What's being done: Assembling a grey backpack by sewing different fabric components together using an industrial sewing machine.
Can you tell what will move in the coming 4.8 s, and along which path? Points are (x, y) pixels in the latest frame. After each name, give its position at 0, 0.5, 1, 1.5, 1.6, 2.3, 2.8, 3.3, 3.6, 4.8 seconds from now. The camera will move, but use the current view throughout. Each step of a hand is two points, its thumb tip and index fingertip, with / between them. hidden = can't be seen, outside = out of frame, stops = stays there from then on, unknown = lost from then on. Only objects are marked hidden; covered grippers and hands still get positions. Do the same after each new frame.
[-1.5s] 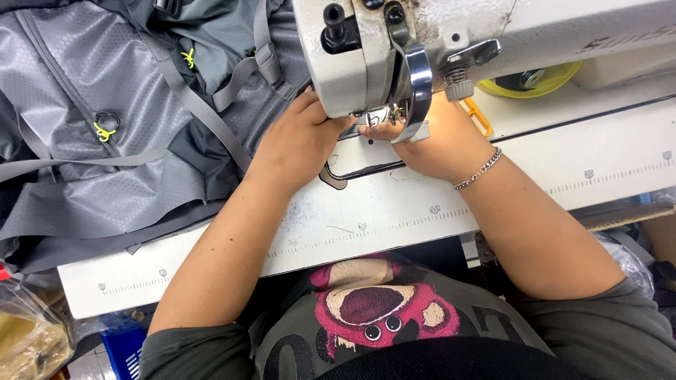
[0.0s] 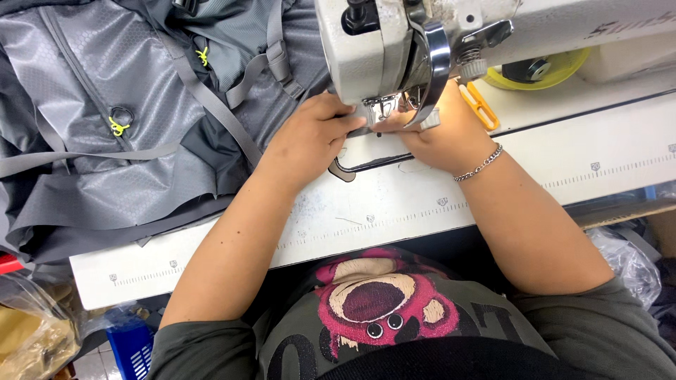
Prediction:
grey backpack panel: (121, 65) (125, 65) (126, 63) (131, 61) (130, 61) (130, 64) (124, 63) (138, 62) (147, 63) (141, 66)
left hand: (346, 127)/(360, 121) (350, 127)/(361, 121) (350, 128)/(361, 124) (350, 128)/(363, 122) (350, 127)/(363, 121) (345, 118)/(356, 105) (336, 136)/(351, 121) (350, 130)/(358, 121) (356, 156)/(367, 143) (369, 160)/(372, 149)
right hand: (385, 119)/(373, 118) (394, 110)/(371, 115) (392, 124)/(379, 128) (404, 121)/(381, 123) (406, 120)/(381, 122) (406, 115)/(372, 119) (408, 92)/(395, 101) (406, 122)/(374, 136) (423, 155)/(389, 156) (416, 152)/(395, 157)

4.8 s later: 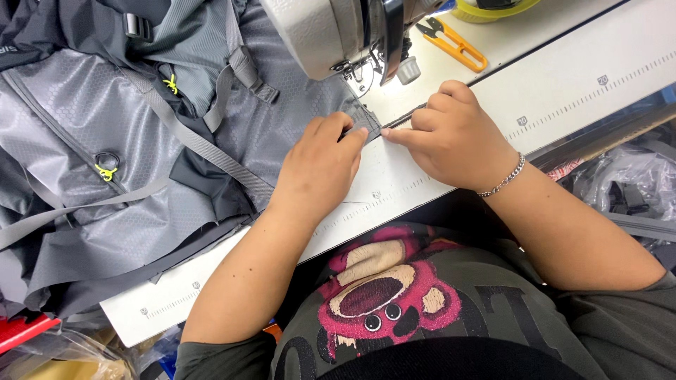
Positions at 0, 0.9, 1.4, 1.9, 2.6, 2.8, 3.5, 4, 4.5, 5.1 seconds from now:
grey backpack panel: (100, 106) (98, 118) (86, 126) (37, 158) (56, 151) (54, 154) (64, 151) (66, 152) (66, 153) (66, 158)
orange thread snips: (452, 44) (475, 44) (416, 173) (310, 306) (151, 300) (195, 288) (200, 260) (210, 255) (206, 252) (201, 246)
left hand: (359, 147)/(360, 135) (348, 150)/(353, 140) (411, 175)/(385, 152) (332, 217)/(328, 179) (223, 211)/(212, 187) (267, 220)/(252, 187) (272, 198)/(254, 177) (276, 194)/(258, 176) (274, 192)/(257, 175) (269, 189)/(257, 173)
right hand: (406, 128)/(386, 138) (458, 79)/(455, 61) (417, 160)/(403, 137) (356, 149)/(344, 148) (281, 176)/(278, 157) (279, 173)/(274, 161) (281, 175)/(272, 165) (282, 175)/(273, 166) (283, 173)/(275, 166) (283, 176)/(276, 172)

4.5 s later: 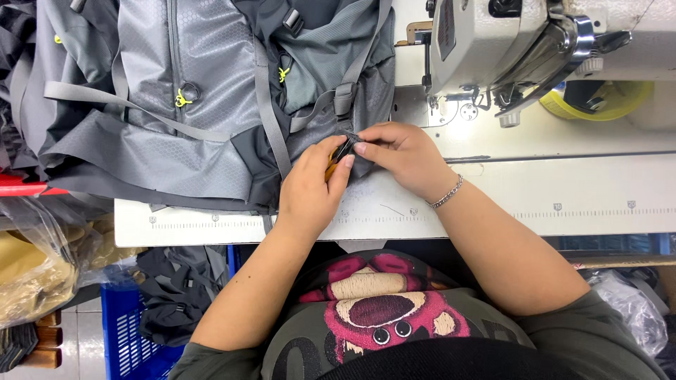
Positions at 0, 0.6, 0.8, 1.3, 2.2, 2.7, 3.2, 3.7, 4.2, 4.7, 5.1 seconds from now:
grey backpack panel: (215, 47) (213, 51) (213, 51) (213, 51) (212, 50) (211, 46) (213, 47) (221, 52) (228, 62) (242, 49) (237, 34)
orange thread snips: (337, 158) (343, 149) (336, 154) (331, 168) (327, 167) (324, 167) (332, 160) (390, 152) (454, 143) (523, 133) (523, 133)
left hand: (350, 158)/(343, 138) (349, 152)/(345, 137) (345, 151)/(342, 136) (350, 161)/(339, 140) (351, 156)/(351, 138) (343, 162)/(340, 138) (346, 159)/(336, 132) (327, 154)/(340, 141) (432, 235)/(431, 216) (386, 176)/(380, 140) (383, 125)/(378, 95)
right hand: (363, 147)/(356, 139) (360, 150)/(354, 145) (359, 154)/(352, 148) (362, 146)/(358, 135) (359, 151)/(351, 149) (361, 145)/(356, 136) (362, 147)/(355, 136) (362, 145)/(361, 130) (398, 167)/(391, 159) (418, 210)/(413, 202) (428, 171)/(415, 162)

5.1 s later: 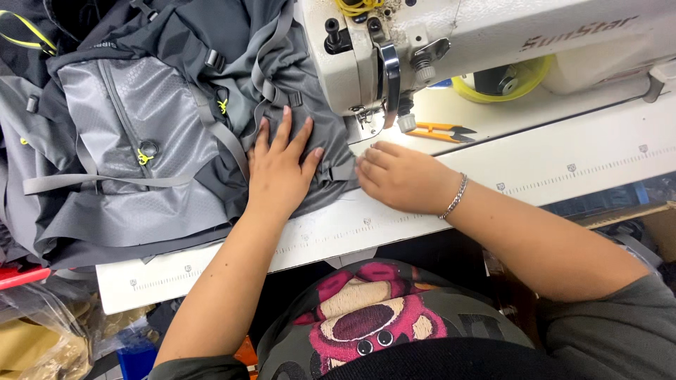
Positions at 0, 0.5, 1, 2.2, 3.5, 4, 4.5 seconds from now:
grey backpack panel: (161, 106) (168, 85) (175, 76) (176, 84) stops
left hand: (318, 150)/(310, 123) (336, 111)/(331, 94) (333, 91)/(329, 82) (356, 138)/(358, 127) (348, 133)/(353, 130) (344, 134)/(353, 128) (349, 134)/(348, 130)
right hand: (372, 181)/(359, 175) (377, 161)/(365, 158) (374, 146)/(364, 147) (367, 139)/(362, 139) (375, 132)/(369, 132) stops

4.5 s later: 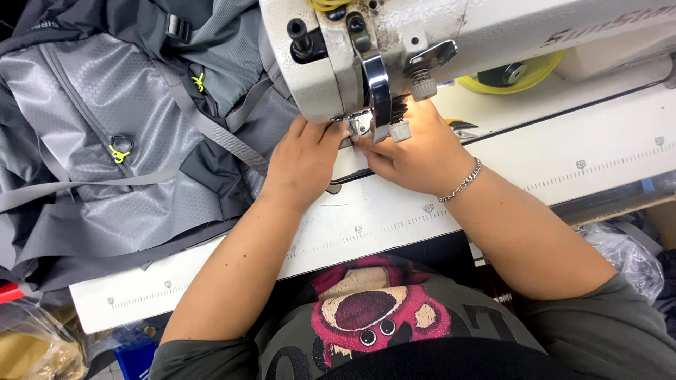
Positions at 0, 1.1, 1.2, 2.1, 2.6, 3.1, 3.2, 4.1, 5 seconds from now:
left hand: (337, 136)/(335, 131) (331, 130)/(328, 141) (332, 128)/(328, 142) (339, 117)/(332, 128) (340, 123)/(337, 122) (336, 125)/(334, 123) (333, 129)/(331, 128) (341, 134)/(344, 131) (330, 140)/(342, 127)
right hand: (368, 141)/(360, 143) (370, 140)/(369, 141) (367, 139)/(366, 142) (362, 132)/(361, 135) (362, 130)/(363, 134) (356, 126)/(367, 136) (362, 126)/(374, 136) (378, 122)/(392, 134) (375, 124)/(359, 136)

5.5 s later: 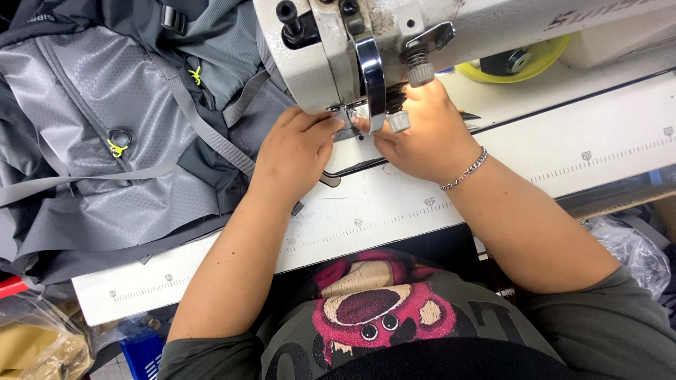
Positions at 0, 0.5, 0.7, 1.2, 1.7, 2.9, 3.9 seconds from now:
grey backpack panel: (124, 87) (121, 86) (120, 85) (120, 87) (129, 84) (109, 100) (136, 105)
left hand: (327, 135)/(339, 121) (333, 132)/(339, 126) (334, 132)/(339, 125) (332, 128)/(336, 121) (331, 129)/(336, 121) (306, 138)/(311, 129) (153, 222)/(105, 191)
right hand: (371, 117)/(359, 134) (381, 119)/(358, 124) (382, 122)/(367, 124) (382, 116)/(357, 118) (388, 120)/(377, 125) (379, 138)/(361, 137) (365, 222)/(371, 216)

